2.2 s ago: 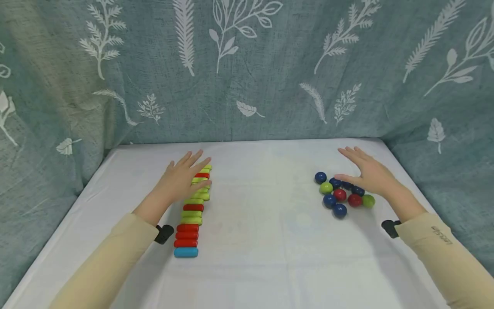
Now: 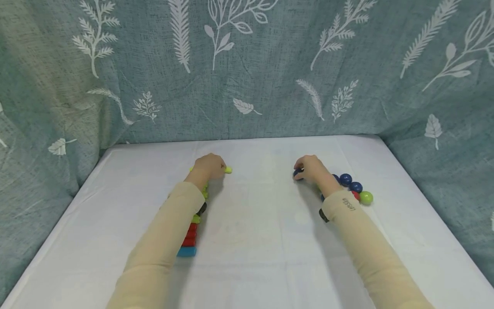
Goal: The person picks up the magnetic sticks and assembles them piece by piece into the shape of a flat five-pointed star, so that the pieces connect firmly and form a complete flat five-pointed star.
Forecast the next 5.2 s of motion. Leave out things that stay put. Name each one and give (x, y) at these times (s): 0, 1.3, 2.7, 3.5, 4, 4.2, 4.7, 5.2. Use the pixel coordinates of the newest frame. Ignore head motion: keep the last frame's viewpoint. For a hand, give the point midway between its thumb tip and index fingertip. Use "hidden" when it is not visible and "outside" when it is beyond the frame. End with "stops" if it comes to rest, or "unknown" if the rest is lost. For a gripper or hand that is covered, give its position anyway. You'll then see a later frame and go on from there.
lime green magnetic stick: (225, 170) (252, 191) (262, 196) (269, 197) stops
dark blue magnetic ball: (298, 174) (273, 188) (271, 186) stops
left hand: (215, 167) (240, 190) (250, 198) (192, 167) (190, 166) (188, 167) (188, 166) (195, 164)
right hand: (284, 173) (262, 185) (261, 183) stops

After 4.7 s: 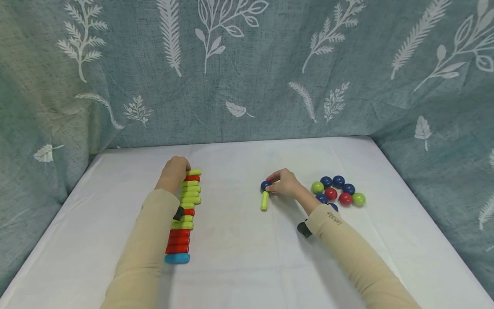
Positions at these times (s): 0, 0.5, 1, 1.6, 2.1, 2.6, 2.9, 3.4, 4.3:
lime green magnetic stick: (265, 201) (265, 201) (267, 200) (263, 200) (264, 200) (264, 198) (264, 197) (264, 196) (253, 190)
dark blue magnetic ball: (266, 186) (265, 186) (265, 186) (260, 187) (258, 186) (254, 186) (253, 187) (252, 187) (239, 190)
lime green magnetic stick: (193, 173) (198, 169) (228, 182) (245, 189) (246, 191) (245, 194) (245, 195) (243, 201) (239, 206)
left hand: (181, 170) (188, 168) (216, 180) (232, 188) (236, 189) (237, 189) (239, 188) (246, 187) (233, 189)
right hand: (256, 184) (256, 184) (256, 183) (251, 183) (249, 183) (257, 177) (273, 170) (305, 165) (324, 178)

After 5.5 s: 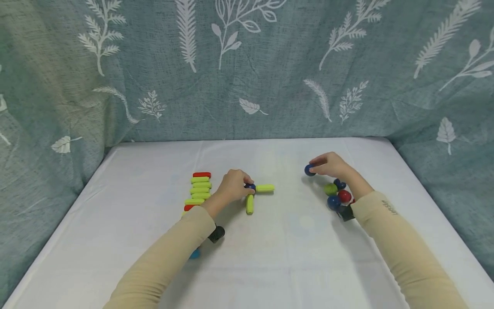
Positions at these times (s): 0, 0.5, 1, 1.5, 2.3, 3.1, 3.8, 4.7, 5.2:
lime green magnetic stick: (265, 188) (265, 188) (265, 189) (264, 189) (254, 194) (252, 197) stops
dark blue magnetic ball: (250, 189) (251, 189) (250, 189) (250, 190) (250, 209) (258, 212) stops
lime green magnetic stick: (250, 204) (251, 204) (251, 204) (253, 205) (266, 212) (272, 208) stops
dark blue magnetic ball: (310, 170) (283, 186) (279, 189) (278, 186) (256, 182) (246, 185) stops
red magnetic stick: (201, 174) (201, 174) (201, 174) (201, 174) (201, 174) (201, 174) hidden (205, 174) (222, 165)
left hand: (244, 187) (245, 186) (244, 187) (243, 186) (242, 206) (248, 208) (216, 177) (193, 173) (210, 165)
right hand: (299, 166) (272, 181) (269, 184) (268, 181) (267, 194) (266, 204) stops

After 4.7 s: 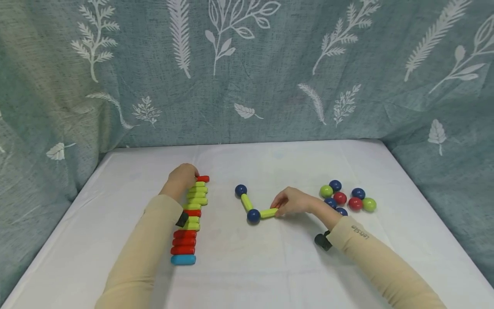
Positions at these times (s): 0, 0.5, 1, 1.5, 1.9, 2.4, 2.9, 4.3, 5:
dark blue magnetic ball: (254, 216) (254, 216) (254, 216) (254, 216) (254, 216) (254, 216) (252, 220) (251, 219) (246, 223)
lime green magnetic stick: (269, 213) (269, 213) (270, 213) (269, 213) (270, 213) (270, 213) (268, 217) (267, 217) (263, 222)
red magnetic stick: (201, 179) (217, 169) (249, 177) (251, 181) (250, 183) (249, 183) (250, 184) stops
dark blue magnetic ball: (335, 186) (335, 186) (335, 186) (335, 186) (335, 186) (335, 186) hidden (329, 177) (271, 182)
left hand: (189, 178) (206, 170) (235, 178) (239, 181) (236, 187) (235, 188) stops
right hand: (264, 210) (264, 211) (264, 210) (264, 211) (264, 211) (267, 206) (301, 178) (315, 175) (262, 179)

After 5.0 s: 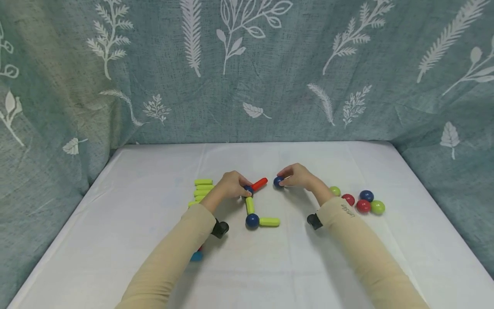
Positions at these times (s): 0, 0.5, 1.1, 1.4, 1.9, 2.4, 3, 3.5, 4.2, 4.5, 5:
lime green magnetic stick: (250, 206) (249, 207) (248, 210) (251, 212) (263, 219) (270, 219) (275, 214) (275, 219) stops
dark blue magnetic ball: (252, 221) (250, 223) (251, 225) (261, 226) (276, 228) (286, 219) (291, 213) (291, 218) stops
lime green magnetic stick: (269, 221) (267, 225) (269, 225) (276, 221) (283, 221) (288, 204) (291, 199) (291, 204) stops
dark blue magnetic ball: (248, 191) (248, 193) (246, 195) (244, 199) (249, 208) (253, 217) (258, 215) (258, 219) stops
red magnetic stick: (259, 185) (261, 187) (257, 187) (249, 187) (248, 194) (250, 199) (251, 205) stops
dark blue magnetic ball: (279, 182) (273, 180) (267, 180) (253, 176) (248, 182) (234, 194) (240, 190) stops
lime green magnetic stick: (204, 182) (204, 182) (204, 182) (204, 182) (204, 182) (204, 182) (204, 182) (204, 182) (212, 174) (237, 176) (248, 182)
left hand: (243, 190) (242, 191) (239, 193) (236, 198) (242, 206) (245, 216) (246, 213) (191, 175) (202, 175) (224, 176) (236, 185)
right hand: (269, 179) (263, 177) (268, 185) (274, 199) (263, 227) (274, 217) (279, 213) stops

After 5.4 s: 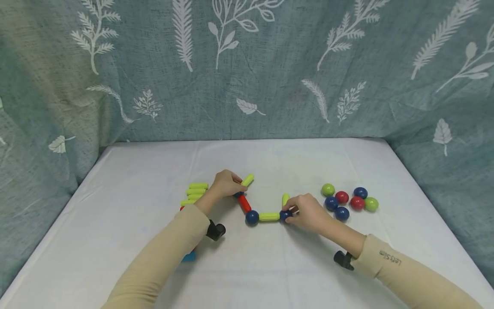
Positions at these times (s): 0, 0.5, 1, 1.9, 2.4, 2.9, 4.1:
lime green magnetic ball: (328, 190) (328, 190) (328, 189) (327, 189) (310, 184) (283, 178) (266, 177)
right hand: (274, 215) (274, 215) (294, 195) (314, 186) (298, 180) (272, 174) (256, 174)

